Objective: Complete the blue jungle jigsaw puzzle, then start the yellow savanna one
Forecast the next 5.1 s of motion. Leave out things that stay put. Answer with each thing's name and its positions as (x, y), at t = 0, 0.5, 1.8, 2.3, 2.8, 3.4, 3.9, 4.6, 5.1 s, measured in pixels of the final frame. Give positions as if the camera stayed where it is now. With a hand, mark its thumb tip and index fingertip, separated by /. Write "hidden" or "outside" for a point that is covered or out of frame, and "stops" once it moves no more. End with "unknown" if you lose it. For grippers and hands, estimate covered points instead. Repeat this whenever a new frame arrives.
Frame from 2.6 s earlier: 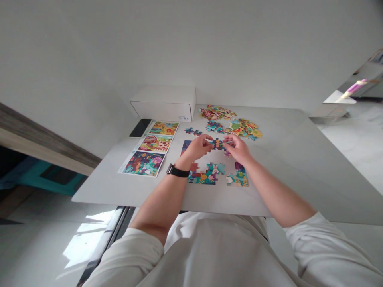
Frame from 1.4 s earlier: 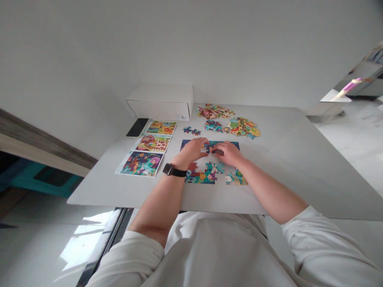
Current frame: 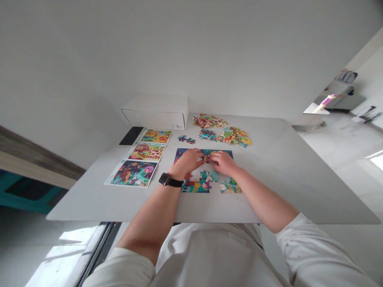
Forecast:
dark blue patterned jigsaw piece: (190, 140) (190, 140) (189, 141) (196, 143) (205, 157) (204, 158) (207, 156) (205, 155) (191, 158)
left hand: (204, 162)/(205, 158) (178, 138)/(179, 144) (174, 143)/(172, 151) (178, 145)/(175, 151) (198, 154)/(195, 159) (195, 155)/(192, 161) (183, 147)/(181, 151) (179, 143)/(176, 150) (178, 150)/(179, 150)
right hand: (213, 163)/(207, 163) (220, 151)/(215, 148) (191, 145)/(193, 142) (198, 147)/(198, 142) (208, 162)/(204, 155) (206, 163)/(201, 155) (208, 160)/(205, 153) (206, 159)/(203, 154) (195, 160)/(190, 157)

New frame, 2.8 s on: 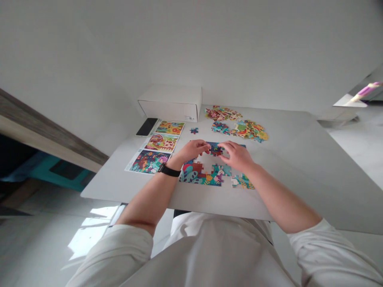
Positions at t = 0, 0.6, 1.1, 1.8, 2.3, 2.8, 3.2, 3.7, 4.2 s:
dark blue patterned jigsaw piece: (218, 150) (217, 151) (220, 149) (218, 149) (204, 150) (199, 151) stops
left hand: (211, 147)/(208, 152) (208, 148)/(204, 153) (196, 140)/(194, 143) (192, 135)/(189, 142) (190, 142)/(191, 142) (192, 146)/(194, 145) (191, 147)/(194, 145) (194, 150)/(195, 145) (194, 150)/(197, 146)
right hand: (220, 155)/(217, 148) (218, 156)/(213, 148) (221, 154)/(218, 146) (218, 152)/(215, 147) (206, 153)/(202, 149) (205, 154)/(202, 152) stops

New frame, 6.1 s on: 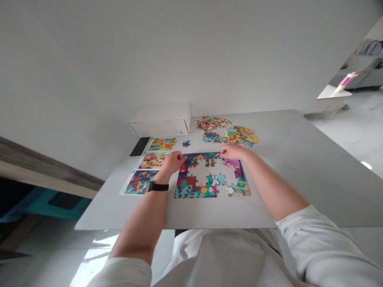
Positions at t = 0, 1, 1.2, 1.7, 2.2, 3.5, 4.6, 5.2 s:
teal jigsaw piece: hidden hidden hidden hidden hidden (215, 139) (212, 143) (222, 154)
left hand: (185, 158)/(179, 161) (205, 143)/(206, 133) (205, 142)/(206, 133) (205, 142)/(206, 134) (202, 143)/(201, 135) (211, 144)/(214, 133) (208, 151)/(205, 139) (218, 162)/(213, 148)

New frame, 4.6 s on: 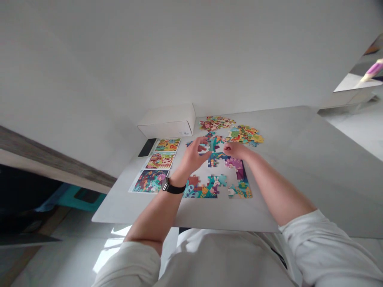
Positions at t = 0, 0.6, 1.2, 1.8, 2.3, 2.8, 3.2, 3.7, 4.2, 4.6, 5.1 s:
teal jigsaw piece: (214, 144) (222, 155) (226, 163) (230, 170) (231, 176) stops
left hand: (209, 152)/(207, 139) (218, 163)/(213, 149) (219, 163)/(218, 168) (221, 170)/(216, 175) (223, 176)/(222, 178) (226, 182)/(229, 179) (227, 183)/(230, 182) (229, 183)/(230, 180) (230, 183)/(229, 179) (231, 184)/(236, 183) (228, 185)/(233, 187)
right hand: (225, 151)/(225, 155) (224, 153)/(227, 153) (228, 162)/(229, 161) (229, 171)/(232, 168) (231, 178)/(234, 175) (235, 177)/(235, 177) (237, 180)/(237, 177) (237, 181)/(236, 178) (240, 182)/(236, 178) stops

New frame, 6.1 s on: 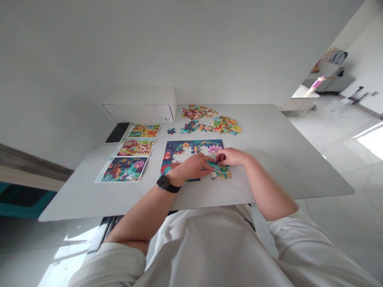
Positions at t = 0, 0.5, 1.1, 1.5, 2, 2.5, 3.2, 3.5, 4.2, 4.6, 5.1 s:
teal jigsaw piece: (214, 166) (215, 165) (215, 166) (215, 166) (211, 165) (206, 165) stops
orange and teal jigsaw piece: (202, 127) (202, 127) (202, 127) (202, 127) (202, 127) (202, 127) (201, 128) (202, 130) (200, 145) (197, 150) (195, 159)
left hand: (211, 172)/(214, 172) (208, 170)/(213, 170) (209, 170)/(213, 172) (212, 171)/(213, 170) (216, 180)/(218, 165) (194, 148)/(192, 153) (176, 134)/(173, 128) (179, 135)/(177, 130) (198, 146)/(195, 147) (194, 148)/(193, 149) (191, 158)/(189, 157)
right hand: (220, 166)/(217, 163) (221, 166)/(218, 163) (222, 166)/(218, 164) (222, 166)/(217, 163) (219, 163)/(217, 162) (208, 139)/(209, 138) (202, 131)/(200, 126) (201, 129)/(204, 130) (200, 148)/(206, 147) (199, 150)/(202, 148) (197, 159)/(197, 157)

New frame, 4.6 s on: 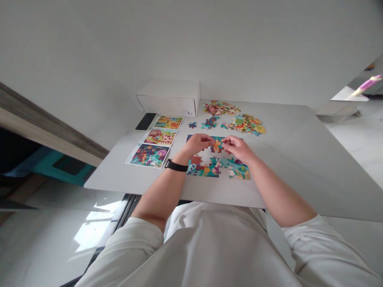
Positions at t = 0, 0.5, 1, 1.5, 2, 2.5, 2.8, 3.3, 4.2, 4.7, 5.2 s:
orange and teal jigsaw piece: (217, 145) (214, 154) (206, 160) stops
left hand: (215, 144)/(214, 144) (210, 153)/(209, 152) (201, 158)/(202, 157) (200, 157)/(201, 157) (200, 159)/(201, 157) (200, 159)/(202, 157) (200, 160)/(202, 157) (201, 164)/(201, 158) (203, 132)/(200, 141) (219, 127)/(220, 120) (221, 128)/(225, 121)
right hand: (220, 146)/(222, 144) (215, 155)/(216, 152) (213, 163)/(209, 158) (212, 165)/(208, 162) (211, 165)/(208, 163) (211, 165)/(207, 165) (212, 167)/(208, 167) (212, 166)/(209, 167) (237, 139)/(245, 148) (238, 146)/(239, 149) (237, 145)/(238, 149)

